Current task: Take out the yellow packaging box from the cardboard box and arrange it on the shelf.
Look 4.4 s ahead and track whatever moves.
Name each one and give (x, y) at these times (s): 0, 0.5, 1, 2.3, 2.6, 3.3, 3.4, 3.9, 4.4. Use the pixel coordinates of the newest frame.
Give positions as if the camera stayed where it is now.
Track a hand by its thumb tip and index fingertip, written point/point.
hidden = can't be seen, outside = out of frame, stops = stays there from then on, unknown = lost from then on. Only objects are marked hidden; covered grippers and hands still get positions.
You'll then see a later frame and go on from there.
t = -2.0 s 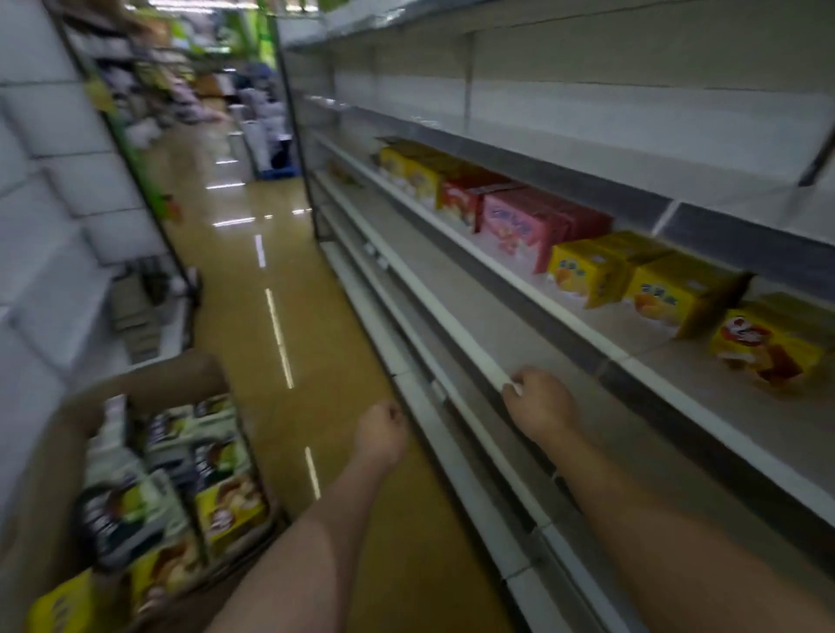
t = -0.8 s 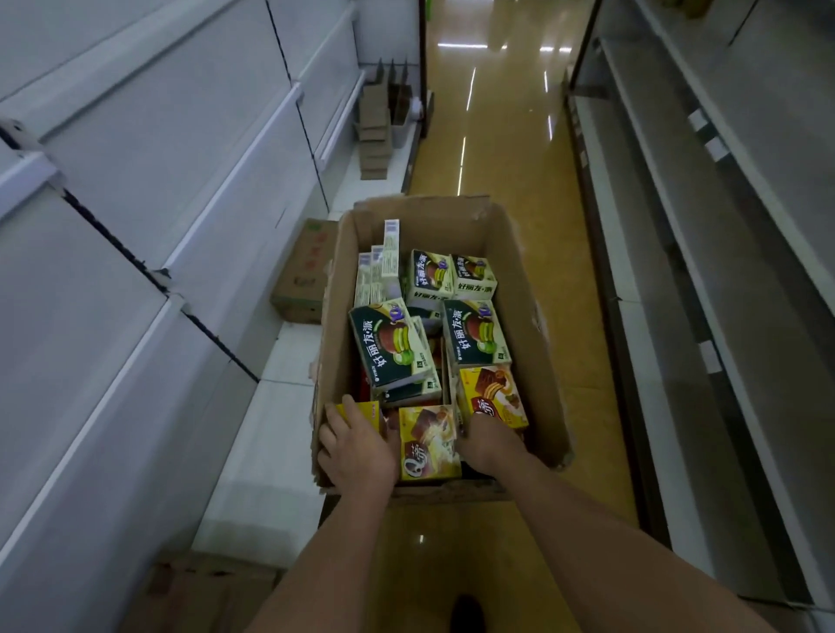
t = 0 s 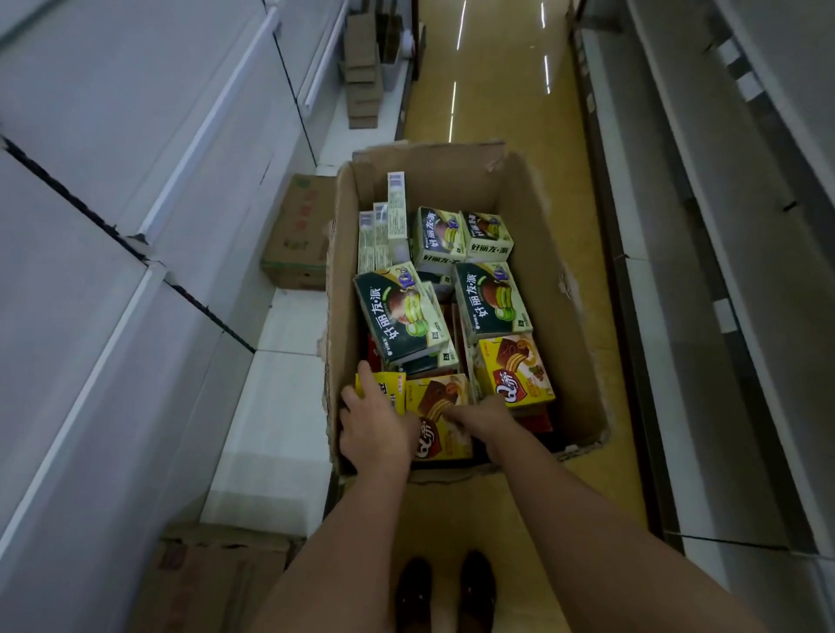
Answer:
yellow egg-yolk pie box: (382, 392) (403, 352) (725, 381) hidden outside outside outside outside outside
yellow Q cake box: (438, 418) (485, 374) outside hidden hidden hidden hidden hidden hidden
left hand: (410, 408)/(358, 359) (433, 346)/(383, 319) (702, 333)/(602, 291) unknown
right hand: (442, 409)/(482, 401) (496, 334)/(525, 327) outside unknown

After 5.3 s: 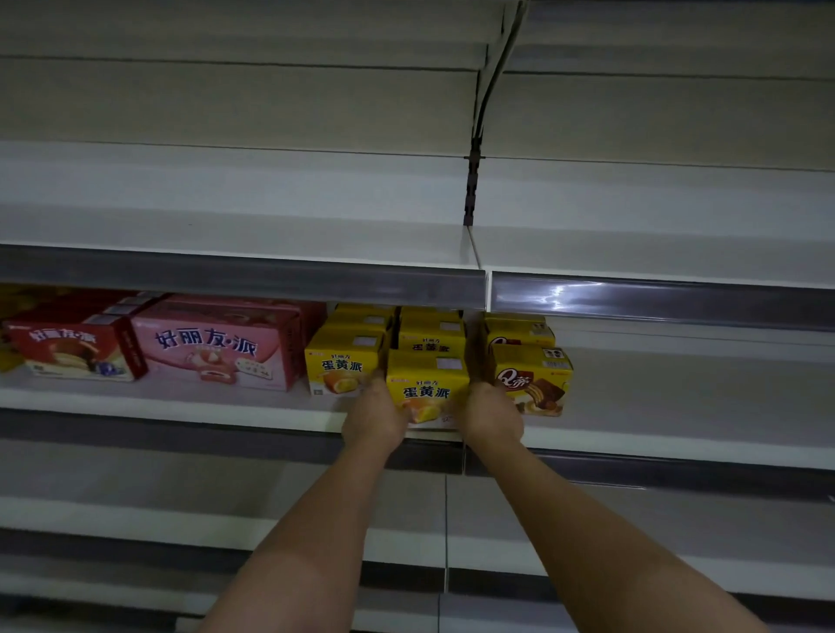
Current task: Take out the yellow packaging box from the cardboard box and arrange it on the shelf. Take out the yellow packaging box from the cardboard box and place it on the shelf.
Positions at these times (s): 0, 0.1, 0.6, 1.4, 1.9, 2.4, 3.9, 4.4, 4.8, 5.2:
yellow egg-yolk pie box: (427, 388) (429, 389) (424, 365) stops
yellow Q cake box: (531, 380) (531, 380) (531, 380) (531, 360) (524, 366) (518, 359) stops
left hand: (415, 407)/(387, 379) (413, 406)/(386, 386) (408, 386)/(392, 374) (528, 374)/(503, 357) (475, 390)/(468, 386) (401, 555)/(378, 544) unknown
right hand: (455, 397)/(467, 399) (453, 399)/(460, 403) (475, 371)/(476, 371) (533, 382)/(543, 373) (547, 397)/(546, 400) (507, 444)/(488, 434) unknown

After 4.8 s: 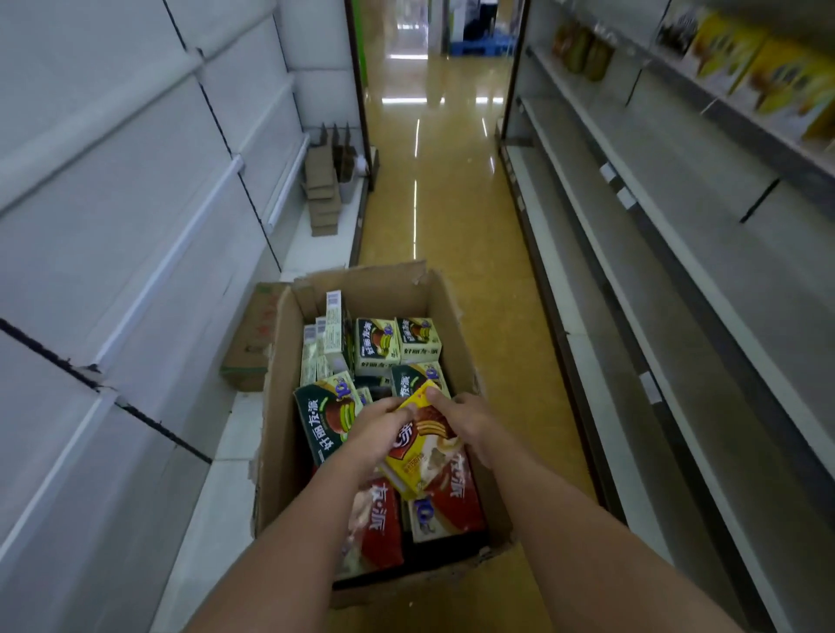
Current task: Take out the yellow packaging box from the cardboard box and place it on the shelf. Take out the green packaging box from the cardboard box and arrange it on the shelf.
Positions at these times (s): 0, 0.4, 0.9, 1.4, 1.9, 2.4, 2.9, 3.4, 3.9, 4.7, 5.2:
yellow Q cake box: (420, 440) (503, 382) (699, 475) outside hidden outside outside outside hidden hidden hidden
left hand: (415, 403)/(417, 404) (489, 346)/(449, 358) (677, 436)/(650, 424) outside outside outside outside outside outside (471, 497)/(468, 475) (328, 452)/(305, 437)
right hand: (421, 380)/(440, 409) (540, 344)/(515, 377) (783, 460)/(708, 468) outside unknown

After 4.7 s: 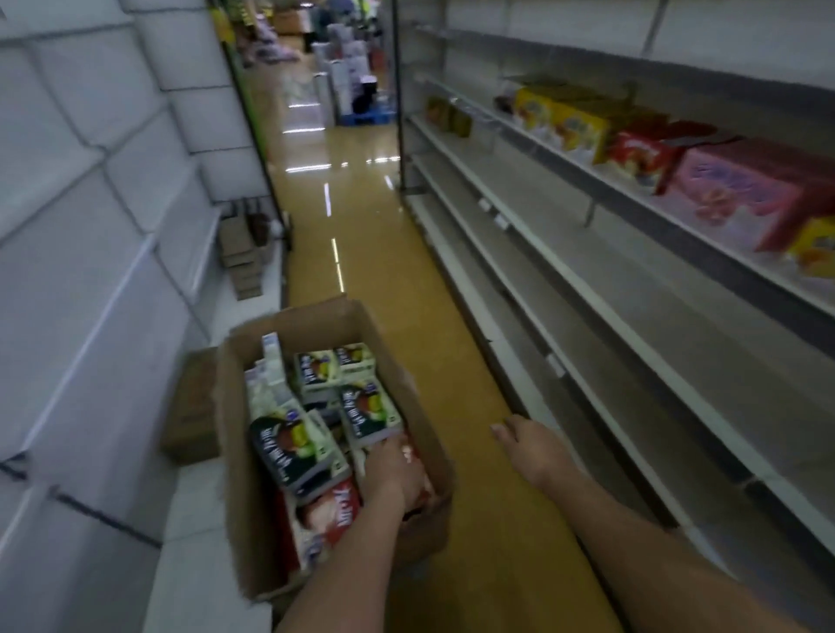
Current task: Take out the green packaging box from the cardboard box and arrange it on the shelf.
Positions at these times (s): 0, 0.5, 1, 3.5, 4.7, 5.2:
green pie box: (290, 445) (270, 428) (278, 428) (449, 348) outside outside
green pie box: (322, 480) (322, 480) (329, 484) (387, 349) outside outside
left hand: (412, 454)/(409, 442) (289, 461)/(265, 457) (287, 432)/(266, 450) (416, 337)/(391, 336) outside outside
right hand: (491, 420)/(504, 420) (336, 428)/(355, 423) (308, 423)/(328, 429) (486, 331)/(487, 346) unknown

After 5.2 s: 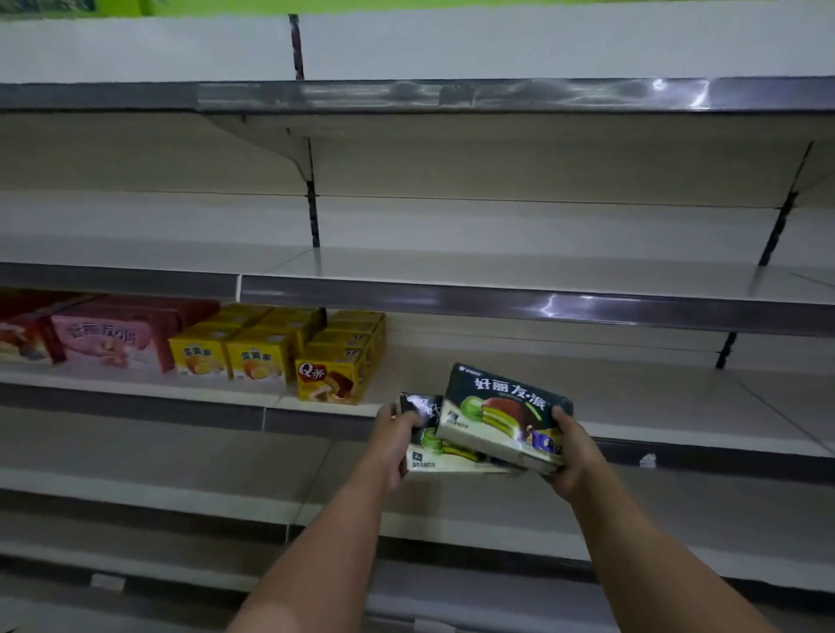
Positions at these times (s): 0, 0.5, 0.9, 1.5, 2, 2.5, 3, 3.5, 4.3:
green pie box: (505, 416) (542, 410) (559, 413) (559, 413) (559, 413) (559, 413) (508, 390) (442, 369) (421, 338)
green pie box: (437, 444) (414, 393) (431, 376) (420, 346) (413, 331) (411, 330) (411, 330) (411, 330) hidden
left hand: (418, 426)/(414, 415) (391, 392)/(384, 386) (410, 372)/(397, 360) (406, 345)/(389, 328) (418, 337)/(385, 319) (432, 367)/(433, 353) (465, 386)/(449, 373) (413, 374)/(405, 361) (401, 354)/(386, 337)
right hand: (548, 408)/(533, 419) (550, 411)/(561, 424) (473, 366)/(485, 385) (454, 353)/(466, 345) (438, 346)/(455, 333) (475, 356)/(490, 351) (474, 368)/(488, 353) (469, 379)/(482, 368) (438, 356)/(455, 342)

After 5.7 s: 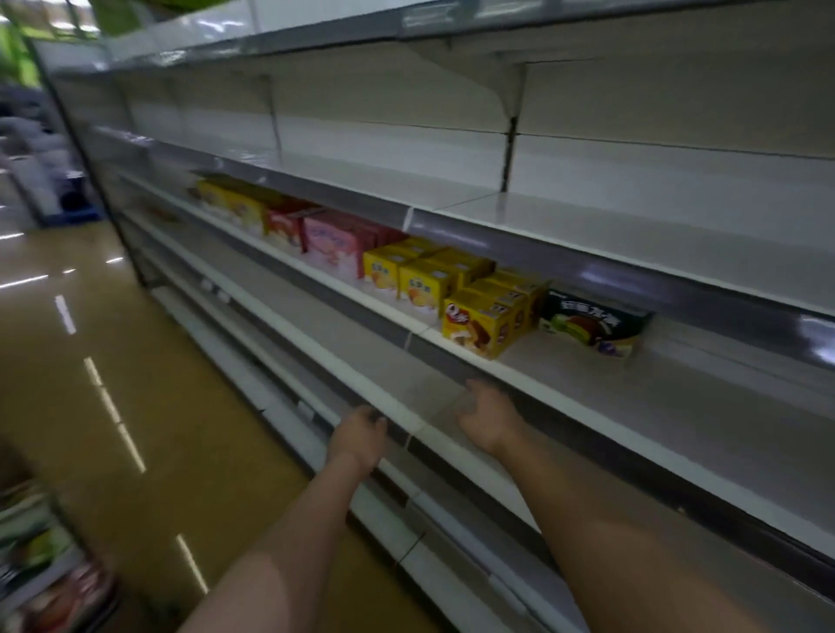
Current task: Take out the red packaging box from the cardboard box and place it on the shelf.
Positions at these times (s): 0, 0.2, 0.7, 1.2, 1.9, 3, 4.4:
red pie box: (59, 603) (59, 603) (59, 603) outside outside outside hidden
red pie box: hidden (53, 613) (53, 613) (48, 611) (103, 630) outside hidden
left hand: (379, 416)/(370, 407) (244, 488)/(234, 481) outside outside outside outside unknown
right hand: (454, 408)/(468, 384) (344, 463)/(360, 435) outside/(59, 575) (5, 591)/(30, 545) (27, 613)/(93, 558) outside unknown

